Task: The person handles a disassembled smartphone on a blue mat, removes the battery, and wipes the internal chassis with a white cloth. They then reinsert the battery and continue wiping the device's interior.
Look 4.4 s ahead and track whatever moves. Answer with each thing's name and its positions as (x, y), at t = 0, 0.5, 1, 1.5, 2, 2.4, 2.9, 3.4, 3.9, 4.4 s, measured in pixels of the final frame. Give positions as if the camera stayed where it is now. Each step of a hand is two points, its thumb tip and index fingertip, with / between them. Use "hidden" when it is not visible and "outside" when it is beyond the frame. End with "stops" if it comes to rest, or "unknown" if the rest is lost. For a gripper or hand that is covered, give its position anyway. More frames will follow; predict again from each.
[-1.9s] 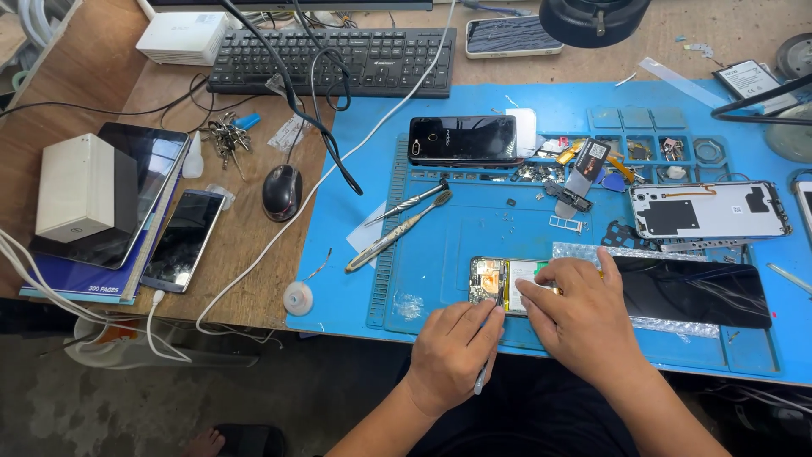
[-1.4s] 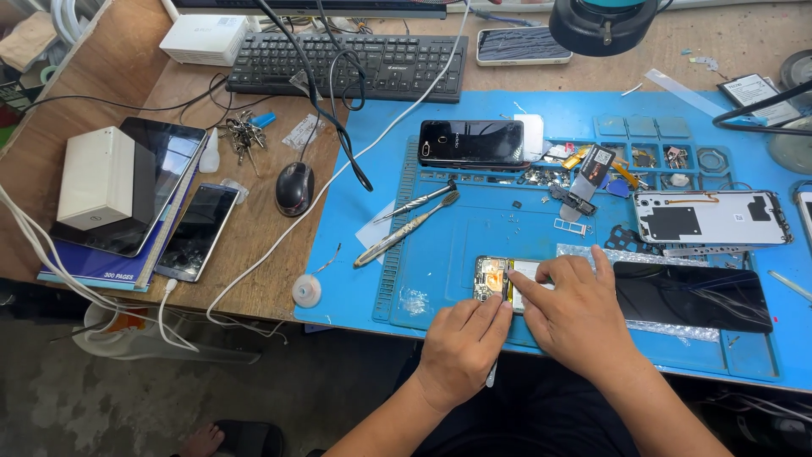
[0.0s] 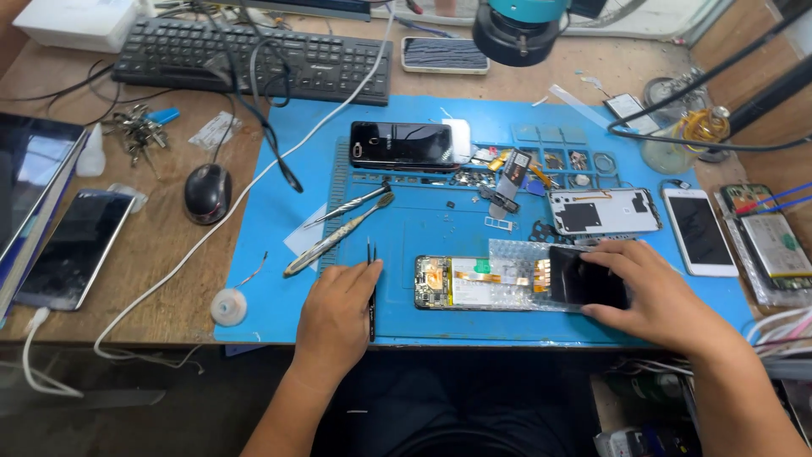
black tweezers: (372, 289) (371, 290) (375, 291) (378, 294) (357, 280) (349, 284) (343, 249) (328, 270) stops
glossy black replacement screen: (596, 278) (575, 278) (556, 278) (529, 221) (425, 134) (441, 137) stops
bubble wrap sleeve: (549, 275) (549, 275) (543, 277) (515, 221) (417, 135) (432, 139) stops
left hand: (360, 292)/(378, 261) (359, 294)/(376, 263) (361, 294)/(375, 265) (360, 291)/(378, 264) (351, 279)/(360, 249) (334, 268)/(355, 250) (351, 272)/(360, 261) (483, 302)/(464, 234) stops

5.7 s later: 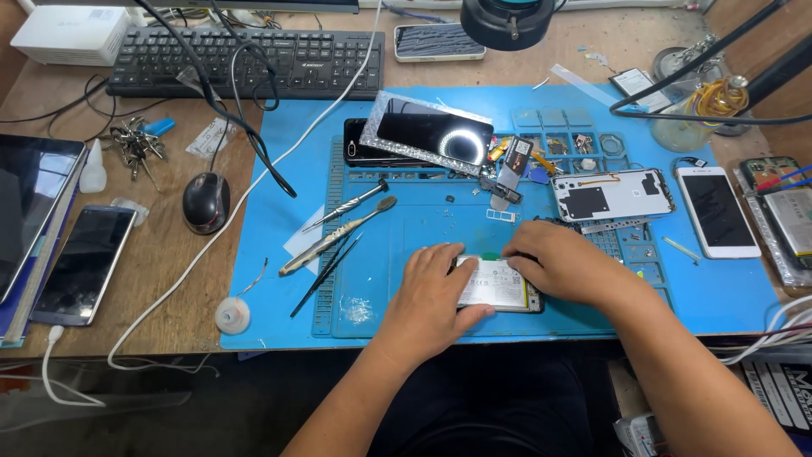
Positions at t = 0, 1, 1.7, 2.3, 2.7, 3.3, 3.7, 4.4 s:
smartphone chassis: (488, 284) (477, 283) (489, 289) (503, 383) (520, 338) (499, 347) (478, 292) (462, 244)
silver phone battery with yellow edges: (495, 284) (479, 284) (490, 327) (504, 380) (523, 335) (504, 334) (485, 274) (470, 231)
left hand: (490, 307)/(474, 261) (489, 317)/(470, 258) (482, 292)/(477, 265) (470, 398)/(479, 388) (504, 381)/(506, 369) (522, 362)/(512, 260) (493, 292)/(498, 224) (507, 236)/(493, 177)
right hand: (512, 251)/(507, 252) (492, 260)/(495, 261) (503, 267)/(498, 268) (544, 422)/(604, 353) (495, 366)/(514, 354) (493, 362)/(494, 368) (473, 316)/(472, 316) (482, 249)/(487, 264)

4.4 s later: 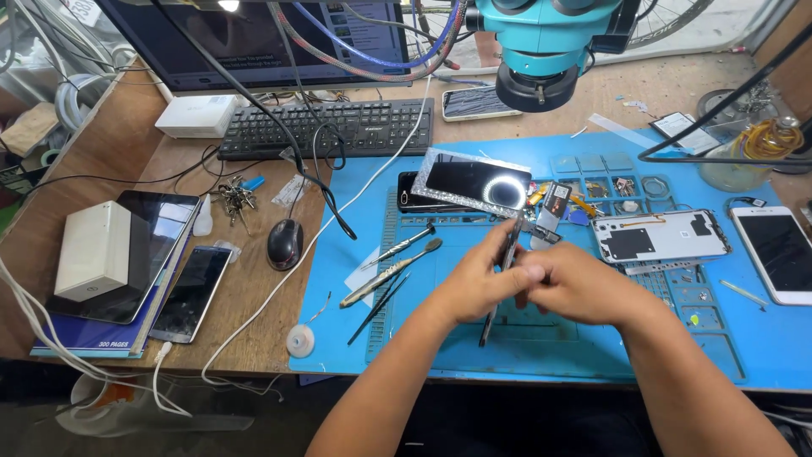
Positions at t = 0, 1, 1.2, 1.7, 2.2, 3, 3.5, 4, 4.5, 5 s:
smartphone chassis: (500, 282) (497, 299) (498, 299) (497, 298) (495, 298) (497, 292) (499, 301) (503, 303) (498, 301) (495, 296)
silver phone battery with yellow edges: (507, 269) (500, 291) (501, 291) (499, 293) (495, 291) (498, 286) (497, 295) (501, 296) (503, 290) (525, 290)
left hand: (540, 274)/(528, 221) (510, 260)/(525, 259) (512, 258)/(524, 263) (512, 259)/(523, 269) (513, 262)/(523, 273) (510, 261)/(522, 247) (511, 263)/(525, 273) (517, 267)/(530, 266) (514, 270)/(530, 260) (503, 262)/(530, 274)
right hand: (519, 287)/(524, 300) (501, 291)/(500, 312) (501, 291)/(504, 313) (503, 292)/(510, 312) (503, 291)/(512, 312) (503, 308)/(511, 310) (504, 297)/(518, 322) (508, 296)/(523, 319) (508, 293)/(523, 317) (538, 294)/(555, 321)

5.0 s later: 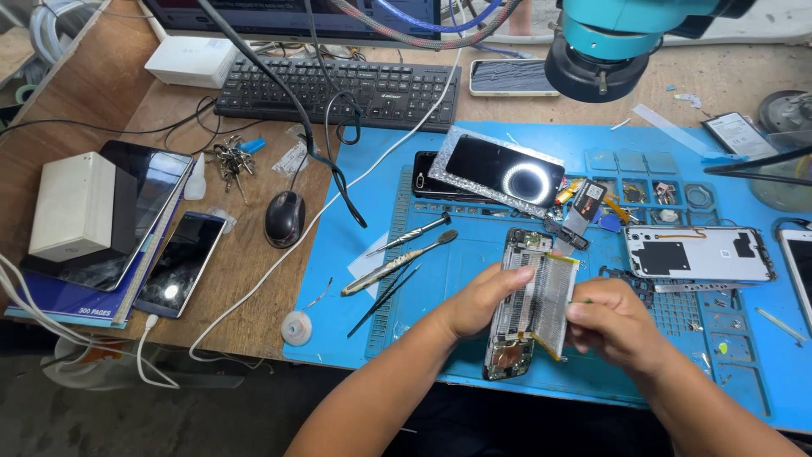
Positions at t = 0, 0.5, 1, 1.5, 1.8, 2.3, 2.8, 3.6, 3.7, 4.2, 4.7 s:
smartphone chassis: (516, 305) (501, 331) (511, 373) (494, 332) (502, 324) (552, 331) (544, 309) (511, 301) stops
silver phone battery with yellow edges: (553, 305) (557, 316) (546, 347) (721, 317) (727, 331) (735, 338) stops
left hand: (531, 269)/(557, 284) (496, 288)/(528, 293) (525, 366)/(533, 333) (484, 315)/(491, 293) (472, 290)/(502, 289) (435, 273)/(519, 306) (488, 238)/(562, 259) (476, 250)/(529, 236) (473, 248)/(524, 233) (480, 248)/(524, 234) (524, 291)/(543, 307)
right hand: (565, 309)/(579, 338) (595, 316)/(595, 278) (544, 366)/(543, 317) (690, 341)/(723, 312) (706, 346)/(730, 328) (617, 316)/(633, 264) (549, 257)/(559, 223) (494, 300)/(501, 322) (497, 300)/(502, 321) (518, 304)/(516, 331) (535, 298)/(532, 328)

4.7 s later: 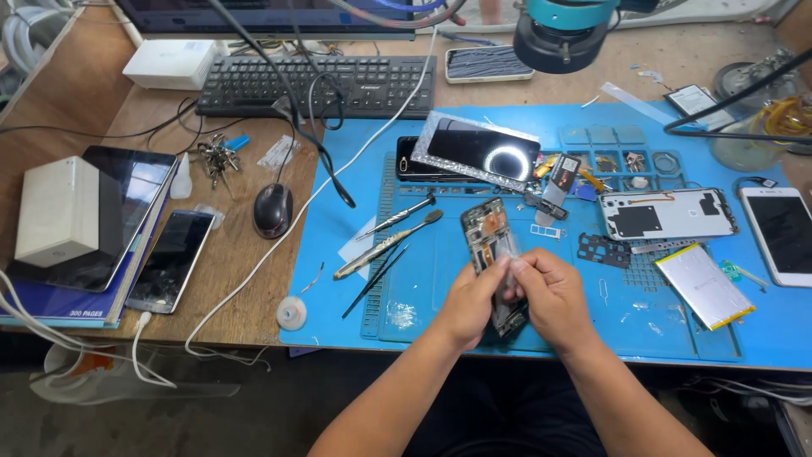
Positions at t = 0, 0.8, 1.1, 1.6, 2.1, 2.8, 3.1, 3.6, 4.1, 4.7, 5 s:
smartphone chassis: (496, 267) (494, 273) (496, 280) (495, 277) (501, 279) (489, 273) (482, 269) (489, 267) (514, 267) (518, 272) (518, 275)
left hand: (508, 257)/(527, 271) (501, 270)/(525, 269) (499, 266)/(528, 273) (501, 263)/(513, 259) (470, 251)/(530, 250) (457, 244)/(519, 257) (441, 243)/(505, 240) (464, 253)/(502, 244) (527, 307)/(494, 227) (524, 306)/(492, 228) (529, 312)/(499, 230)
right hand: (517, 260)/(516, 288) (488, 327)/(506, 341) (507, 320)/(532, 334) (517, 310)/(519, 279) (504, 254)/(504, 244) (542, 355)/(541, 360) (538, 356)/(549, 344) (495, 343)/(499, 317) (535, 333)/(525, 311) (542, 330)/(535, 308) (548, 322)/(556, 270)

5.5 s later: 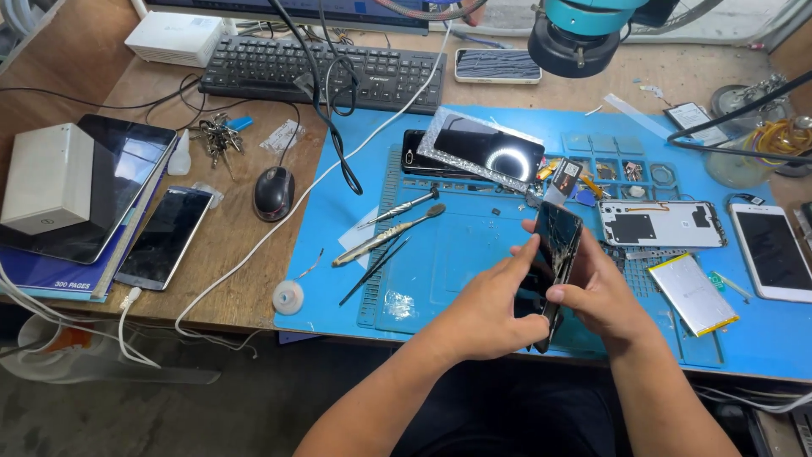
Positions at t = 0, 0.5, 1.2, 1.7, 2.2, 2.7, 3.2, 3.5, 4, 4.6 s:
smartphone chassis: (558, 274) (558, 277) (581, 267) (540, 286) (530, 284) (551, 269) (558, 268) (563, 275) (567, 308) (583, 319)
cracked phone screen with metal backing: (547, 272) (544, 274) (571, 264) (533, 284) (522, 286) (521, 267) (512, 247) (501, 260) (503, 300) (346, 213)
left hand: (542, 326)/(534, 237) (534, 323)/(528, 239) (506, 310)/(524, 281) (538, 279)/(557, 213) (523, 252)/(540, 215) (518, 235)/(534, 194) (491, 247)/(509, 258) (494, 255)/(509, 251) (492, 296)/(499, 281) (324, 207)/(329, 190)
right hand: (538, 296)/(547, 213) (540, 289)/(546, 211) (586, 261)/(583, 208) (527, 297)/(551, 200) (514, 294)/(537, 200) (536, 289)/(562, 195) (568, 276)/(574, 216) (586, 265)/(578, 231) (578, 288)/(568, 253) (668, 295)/(594, 260)

